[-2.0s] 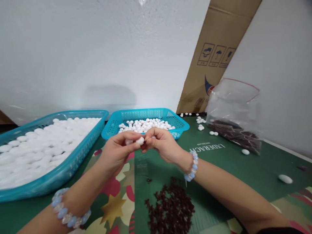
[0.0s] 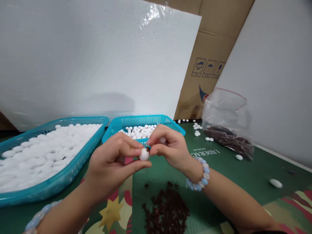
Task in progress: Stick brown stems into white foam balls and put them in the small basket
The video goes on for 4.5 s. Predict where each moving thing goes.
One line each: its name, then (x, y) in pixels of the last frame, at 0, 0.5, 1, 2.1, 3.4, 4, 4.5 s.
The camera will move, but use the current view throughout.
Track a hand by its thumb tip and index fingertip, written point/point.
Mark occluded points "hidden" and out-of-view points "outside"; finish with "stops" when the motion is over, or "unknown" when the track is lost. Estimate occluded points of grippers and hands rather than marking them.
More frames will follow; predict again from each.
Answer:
white foam ball: (144, 155) (145, 146) (147, 142) (146, 131) (146, 149) (150, 142) hidden
white foam ball: hidden hidden hidden (116, 140) (144, 140) (127, 143) (120, 139)
white foam ball: hidden hidden hidden (115, 150) (128, 145) (125, 151) hidden
white foam balls with brown stems: (163, 140) (163, 143) (162, 142) (156, 147) (151, 158) (156, 150) (158, 166)
left hand: (148, 162)/(141, 162) (146, 154)/(148, 154) (141, 147)/(146, 146) (119, 132)/(126, 132) (145, 141)/(147, 139) (131, 136)/(139, 133) (124, 141)/(121, 133)
right hand: (147, 149)/(152, 149) (145, 146)/(141, 150) (143, 144)/(143, 143) (147, 126)/(145, 133) (145, 129)/(142, 144) (143, 133)/(146, 141) (150, 189)/(159, 181)

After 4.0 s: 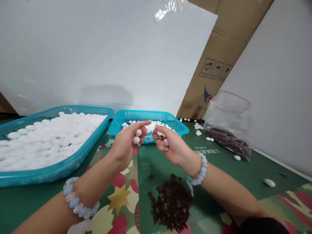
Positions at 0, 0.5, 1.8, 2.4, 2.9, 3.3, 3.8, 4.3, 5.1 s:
white foam ball: (160, 134) hidden hidden (166, 147) (170, 143) (173, 137) hidden hidden hidden
white foam ball: (138, 132) (136, 127) (142, 128) (144, 133) (148, 140) (152, 139) (143, 133) (151, 130) (159, 136)
white foam ball: (136, 140) hidden (135, 133) (137, 139) (142, 145) (143, 142) (145, 139) (147, 138) hidden
white foam balls with brown stems: (166, 141) (165, 158) (159, 169) (165, 152) (172, 148) (174, 142) hidden hidden hidden
brown stem: (151, 176) (151, 176) hidden (160, 161) (165, 157) (165, 148) hidden hidden hidden
left hand: (143, 126)/(151, 124) (139, 129)/(137, 121) (139, 124)/(147, 126) (148, 131)/(145, 135) (154, 135)/(156, 142) (157, 136)/(158, 141) (164, 135)/(149, 137) (152, 123)/(159, 119) (162, 134)/(160, 131)
right hand: (154, 125)/(155, 132) (157, 178)/(166, 171) (157, 180)/(155, 182) (159, 165)/(162, 160) (164, 158)/(164, 159) (166, 152)/(162, 148) (162, 127)/(161, 130) (165, 128)/(160, 135) (187, 144)/(178, 150)

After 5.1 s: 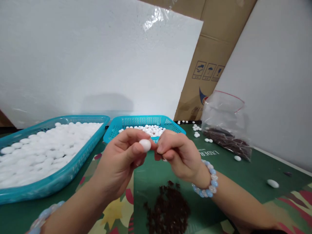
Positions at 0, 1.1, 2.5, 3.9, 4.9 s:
white foam ball: (145, 146) (156, 151) (162, 163) (160, 157) (157, 148)
white foam balls with brown stems: hidden hidden hidden (179, 141) (152, 148)
brown stem: hidden (165, 155) (172, 165) hidden (157, 148)
left hand: (149, 144)/(145, 141) (150, 146)/(155, 143) (160, 158)/(159, 160) (160, 156)/(153, 162) (157, 160)/(163, 160)
right hand: (168, 155)/(162, 161) (176, 160)/(170, 165) (177, 171)/(173, 174) (166, 156)/(170, 135) (154, 123)/(149, 145)

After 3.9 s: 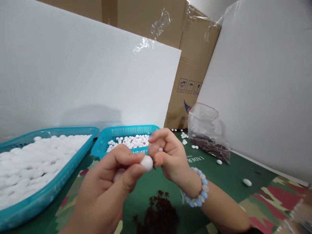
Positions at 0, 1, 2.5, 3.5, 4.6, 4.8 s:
white foam ball: (119, 175) hidden (123, 149) (130, 154) (134, 157) (134, 158)
white foam balls with brown stems: (160, 150) (142, 158) (160, 166) (152, 155) (154, 158) (155, 160)
brown stem: hidden hidden (151, 180) (137, 155) (140, 155) (140, 157)
left hand: (147, 163)/(141, 168) (146, 170)/(153, 168) (127, 151)/(128, 146) (134, 157)/(133, 148) (136, 159)/(139, 152) (135, 161)/(139, 153)
right hand: (150, 161)/(154, 145) (144, 134)/(140, 156) (145, 176)/(152, 181) (139, 155)/(139, 158) (141, 153)/(148, 159) (139, 155)/(149, 161)

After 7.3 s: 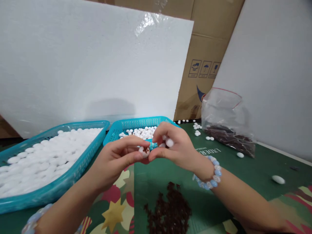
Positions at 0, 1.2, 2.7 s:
white foam ball: (143, 151) (151, 154) hidden
white foam balls with brown stems: (168, 142) (156, 159) hidden
left hand: (145, 153)/(149, 146) (149, 148)/(152, 150) (32, 181)/(54, 166)
right hand: (143, 152)/(155, 146) (146, 131)/(147, 148) (137, 116)/(136, 118)

